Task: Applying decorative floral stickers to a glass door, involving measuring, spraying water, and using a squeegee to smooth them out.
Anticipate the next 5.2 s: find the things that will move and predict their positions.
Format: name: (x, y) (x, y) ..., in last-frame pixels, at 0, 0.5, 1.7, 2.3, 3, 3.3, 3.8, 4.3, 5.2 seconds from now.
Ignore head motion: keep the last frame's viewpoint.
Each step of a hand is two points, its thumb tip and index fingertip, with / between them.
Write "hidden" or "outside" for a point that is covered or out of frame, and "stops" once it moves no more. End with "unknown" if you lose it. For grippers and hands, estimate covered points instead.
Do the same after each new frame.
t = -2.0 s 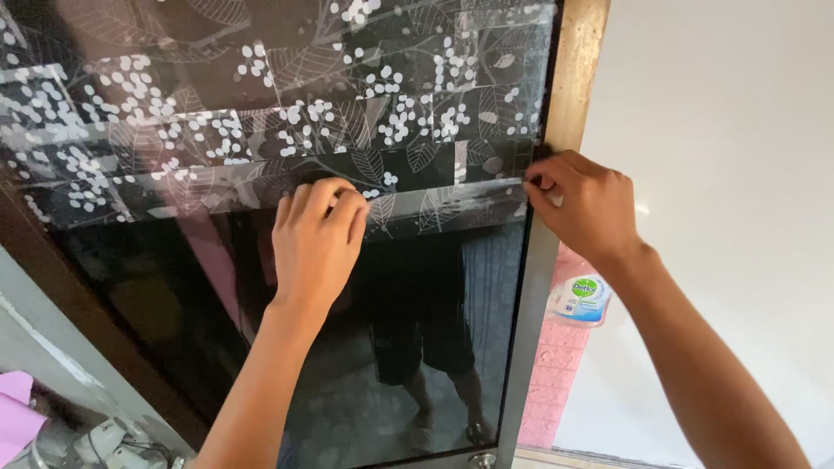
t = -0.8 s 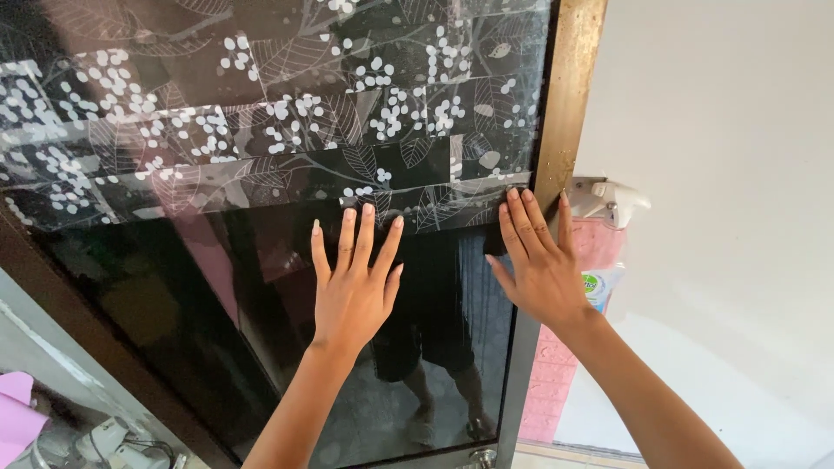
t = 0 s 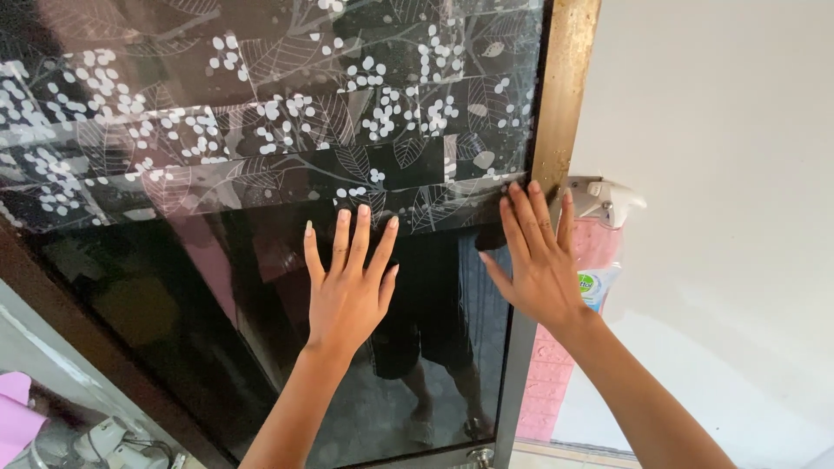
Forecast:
left hand: (394, 264)/(398, 221) (394, 266)/(397, 222) (391, 264)/(399, 222) (391, 264)/(400, 222) (388, 266)/(399, 223) (399, 267)/(413, 222) (398, 265)/(413, 220) (398, 277)/(409, 230) (396, 282)/(411, 232)
right hand: (482, 247)/(500, 199) (489, 243)/(507, 195) (490, 244)/(513, 196) (489, 243)/(513, 197) (491, 246)/(512, 197) (490, 249)/(497, 202) (488, 249)/(498, 202) (438, 265)/(439, 213) (467, 269)/(473, 217)

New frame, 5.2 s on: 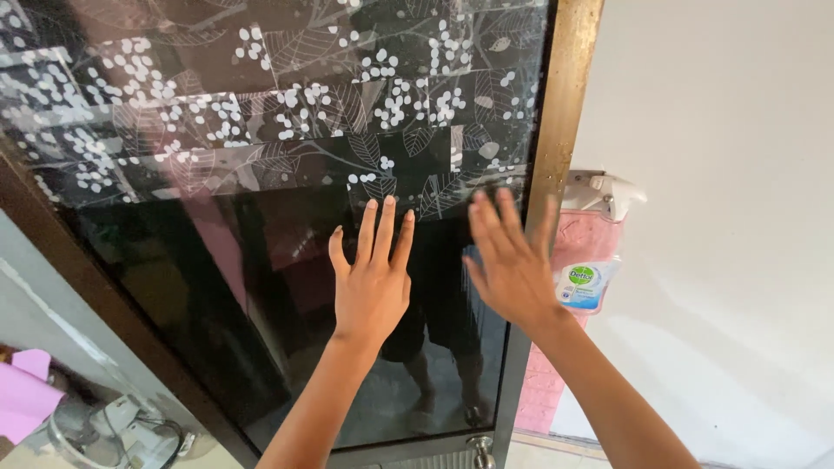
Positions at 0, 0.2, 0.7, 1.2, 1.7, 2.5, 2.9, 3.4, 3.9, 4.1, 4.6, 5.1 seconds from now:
floral sticker strip: hidden hidden hidden hidden hidden hidden hidden hidden outside outside (368, 442) (299, 376)
left hand: (397, 265)/(412, 217) (397, 264)/(409, 223) outside/(405, 457) outside unknown
right hand: (465, 255)/(471, 204) (490, 271)/(504, 226) (565, 364)/(561, 361) outside outside unknown

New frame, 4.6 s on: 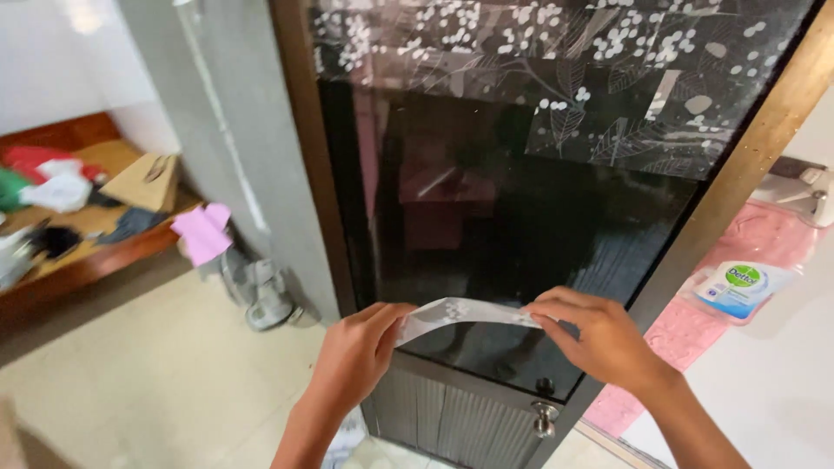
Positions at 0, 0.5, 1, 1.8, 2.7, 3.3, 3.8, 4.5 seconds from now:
floral sticker strip: (467, 311) (426, 251) (406, 296) (305, 310) (394, 303) (479, 274) (448, 202) (442, 154)
clear Dettol spray bottle: (758, 258) (758, 258) (788, 300) (341, 244) (713, 387) (800, 262) (759, 264) (759, 264)
left hand: (400, 321)/(414, 311) (367, 249)/(387, 243) (349, 297)/(363, 291) (238, 305)/(257, 300) (333, 295)/(349, 296) (410, 273)/(422, 272) (390, 196)/(400, 194) (394, 138)/(392, 142)
right hand: (536, 322)/(525, 314) (790, 247)/outside outside (318, 202)/(340, 194) (796, 311)/outside outside (828, 193)/(829, 181) (507, 160)/(500, 162)

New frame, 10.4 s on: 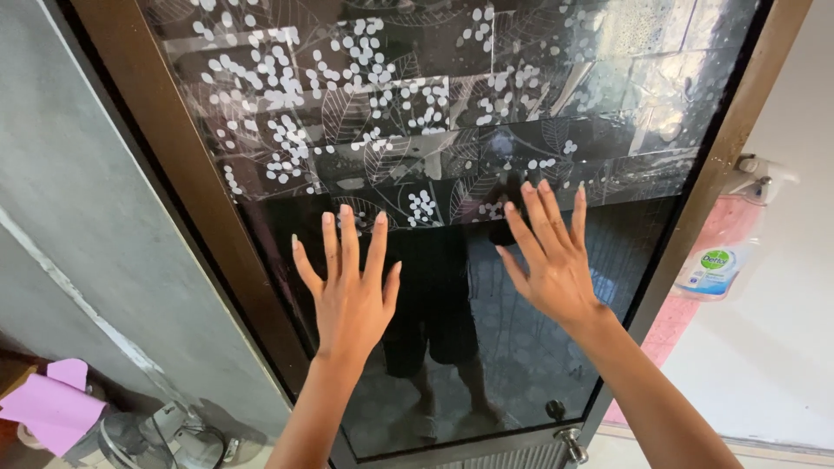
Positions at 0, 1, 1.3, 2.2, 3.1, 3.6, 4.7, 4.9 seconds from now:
yellow tape measure: hidden hidden hidden hidden hidden hidden (643, 334) (633, 295)
left hand: (396, 262)/(384, 216) (381, 292)/(370, 246) (375, 322)/(357, 278) outside unknown
right hand: (500, 242)/(505, 204) (505, 281)/(503, 246) (572, 284)/(573, 261) outside unknown

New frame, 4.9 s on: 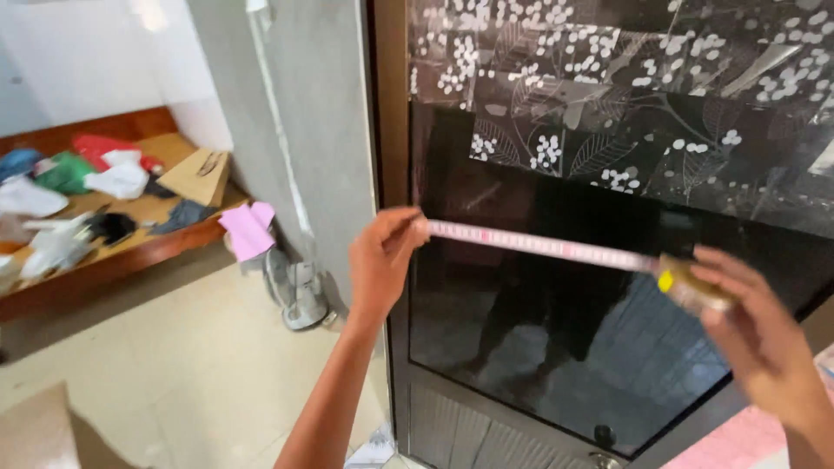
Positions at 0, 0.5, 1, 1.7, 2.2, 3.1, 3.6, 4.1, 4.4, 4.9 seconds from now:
yellow tape measure: (692, 285) (621, 181) (598, 171) (596, 166) (596, 167) (500, 347) outside outside outside outside
left hand: (421, 222)/(420, 211) (399, 124)/(402, 116) (398, 115)/(393, 119) (402, 117)/(387, 127) (402, 118)/(387, 126) (281, 314)/(289, 309) outside unknown
right hand: (707, 310)/(694, 267) (647, 209)/(655, 176) (632, 201)/(638, 170) (626, 201)/(641, 160) (626, 200)/(646, 160) (539, 357)/(528, 328) outside outside outside outside

